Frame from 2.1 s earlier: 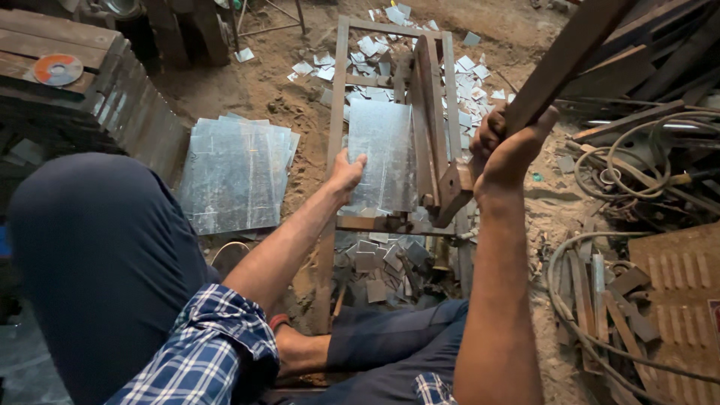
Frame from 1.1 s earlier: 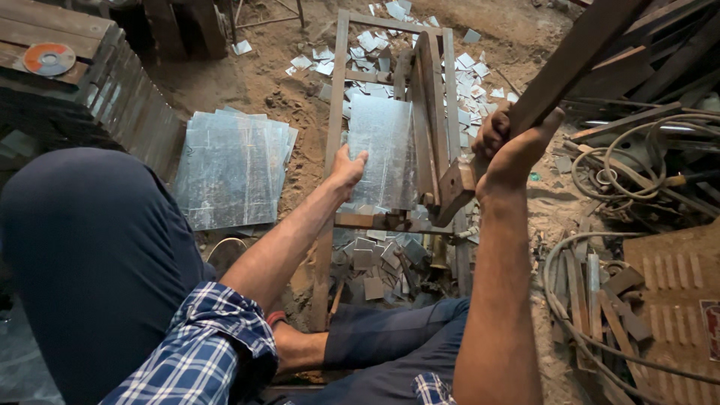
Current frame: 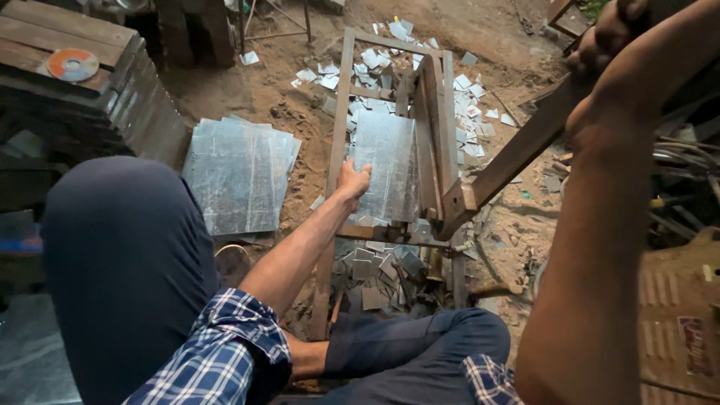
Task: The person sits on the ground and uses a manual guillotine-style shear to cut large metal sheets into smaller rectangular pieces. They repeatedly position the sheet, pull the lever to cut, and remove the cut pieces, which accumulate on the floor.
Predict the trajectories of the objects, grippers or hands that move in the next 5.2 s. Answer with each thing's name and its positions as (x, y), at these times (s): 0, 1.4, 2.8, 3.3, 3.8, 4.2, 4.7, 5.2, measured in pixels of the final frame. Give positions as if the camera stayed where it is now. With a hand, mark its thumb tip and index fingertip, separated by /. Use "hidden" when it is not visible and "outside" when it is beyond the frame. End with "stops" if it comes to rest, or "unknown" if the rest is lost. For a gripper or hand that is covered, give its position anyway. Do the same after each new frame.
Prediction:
galvanized metal sheet: (386, 166) (384, 169) (406, 188) (413, 175) stops
long steel shear lever: (562, 107) (545, 344) (557, 119) (554, 121) (551, 122) (552, 122) (553, 116) (558, 112)
left hand: (373, 162)/(352, 152) (378, 161)/(367, 155) (394, 185)/(394, 188) (407, 171)/(403, 175) stops
right hand: (719, 9)/(627, 49) (645, 402)/outside outside/(655, 37) unknown

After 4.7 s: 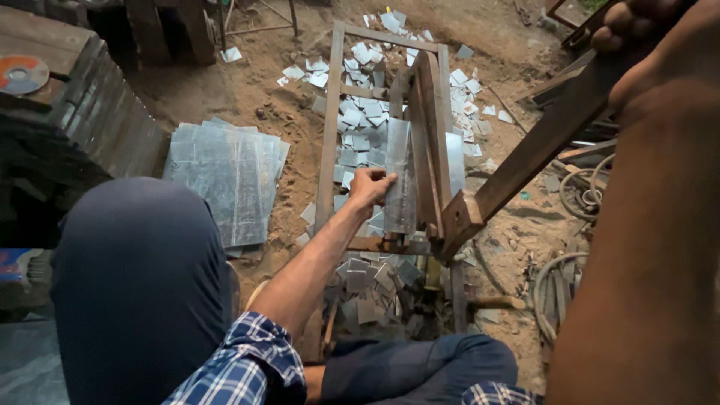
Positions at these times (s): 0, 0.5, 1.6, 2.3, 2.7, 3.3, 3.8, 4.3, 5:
galvanized metal sheet: (405, 177) (404, 178) (409, 179) (405, 174) (409, 178) (386, 203) (361, 179) (363, 164) (366, 155)
long steel shear lever: (559, 121) (566, 117) (496, 344) (557, 117) (521, 166) (549, 119) (563, 110) (562, 117) (564, 124)
left hand: (395, 175)/(390, 175) (395, 175)/(391, 175) (404, 177)/(397, 182) (403, 172)/(393, 178) (402, 176)/(394, 185) (371, 201)/(366, 189) (325, 192)/(334, 183) (340, 165)/(338, 159) (345, 155)/(343, 150)
right hand: outside/(666, 28) outside/(676, 24) outside/(670, 306) outside/(660, 42) (611, 120)/(548, 136) (605, 108)/(533, 137) (597, 121)/(524, 155) (609, 130)/(532, 158) (618, 134)/(543, 162)

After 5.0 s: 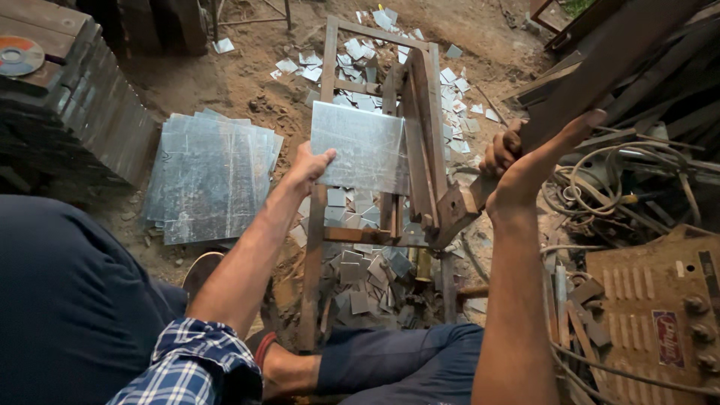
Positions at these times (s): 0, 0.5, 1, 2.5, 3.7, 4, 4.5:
galvanized metal sheet: (359, 149) (359, 145) (359, 145) (359, 144) (360, 147) (362, 149) (385, 179)
long steel shear lever: (551, 118) (551, 120) (549, 122) (570, 129) (520, 352) (559, 186) (541, 128)
left hand: (337, 148)/(335, 143) (336, 148)/(333, 143) (339, 144)/(337, 136) (339, 141)/(337, 133) (343, 146)/(339, 135) (345, 146)/(340, 138) (362, 169)/(360, 181)
right hand: (601, 127)/(531, 155) (598, 131)/(532, 152) (601, 130)/(537, 156) (681, 133)/(579, 147) (568, 369)/(531, 367) (691, 153)/(615, 174) (650, 65)/(583, 104)

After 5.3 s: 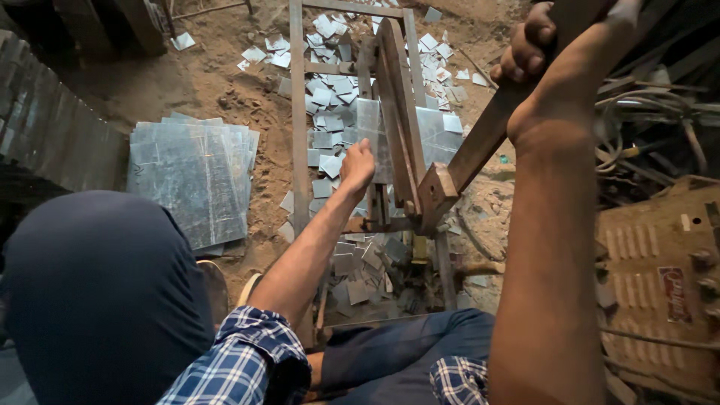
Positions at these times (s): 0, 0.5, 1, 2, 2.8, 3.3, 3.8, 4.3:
galvanized metal sheet: (382, 141) (381, 136) (381, 136) (430, 137) (433, 134) (423, 133) (422, 144) (360, 181)
long steel shear lever: (512, 101) (512, 96) (510, 95) (505, 318) (545, 150) (518, 75) (501, 86) (511, 70)
left hand: (366, 137)/(366, 148) (365, 130)/(366, 141) (365, 131)/(365, 141) (374, 133)/(364, 140) (376, 135)/(368, 140) (378, 127)/(373, 136) (372, 145)/(367, 160) (321, 148)/(315, 160)
right hand: outside/(556, 56) outside/(551, 47) (616, 5)/(548, 57) (591, 356)/(550, 361) (680, 89)/(597, 121) outside/(557, 29) outside/(540, 28) outside/(542, 28)

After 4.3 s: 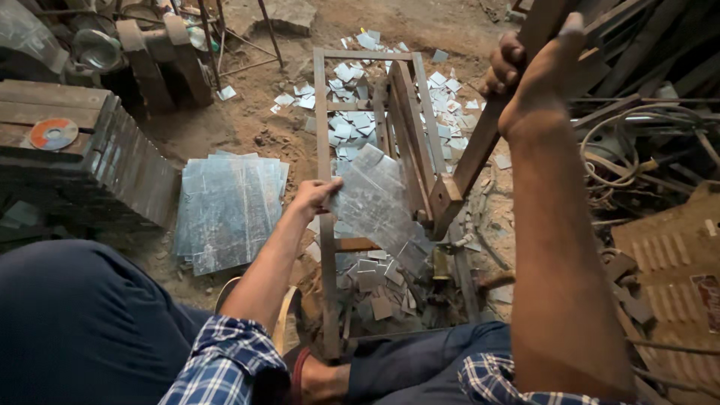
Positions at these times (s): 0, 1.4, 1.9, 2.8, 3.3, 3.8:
galvanized metal sheet: (380, 205) (363, 193) (361, 194) (370, 188) (371, 179) (370, 180)
long steel shear lever: (504, 96) (501, 114) (499, 109) (494, 115) (503, 104) (504, 105)
left hand: (344, 176)/(339, 187) (341, 197)/(338, 189) (342, 195)/(335, 186) (364, 182)/(353, 172) (370, 173)/(364, 163) (364, 178)/(353, 170)
right hand: (575, 11)/(525, 60) (527, 120)/(479, 148) stops

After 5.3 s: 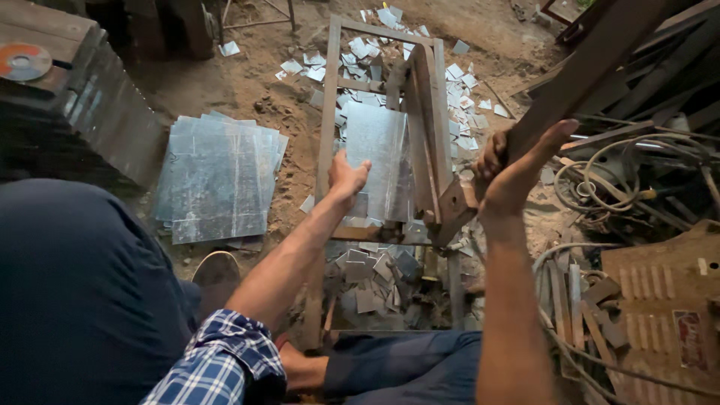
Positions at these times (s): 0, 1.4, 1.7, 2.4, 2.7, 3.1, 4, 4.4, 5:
galvanized metal sheet: (377, 165) (381, 161) (379, 169) (405, 173) stops
long steel shear lever: (542, 115) (563, 347) (562, 170) (583, 144) (578, 144) (577, 143) (569, 153) (527, 320) (526, 319)
left hand: (369, 163)/(355, 153) (369, 154)/(356, 153) (364, 161)/(356, 161) (388, 165)/(387, 173) (389, 165)/(389, 172) (390, 166)/(389, 175) (392, 166)/(389, 175) (395, 167)/(392, 176) (396, 167)/(394, 180)
right hand: (580, 138)/(511, 154) (614, 337)/(552, 346) (694, 138)/(609, 156) (696, 112)/(605, 136) (698, 118)/(604, 142) (694, 114)/(607, 143) (689, 129)/(602, 160) (632, 351)/(559, 347) (626, 347)/(562, 346)

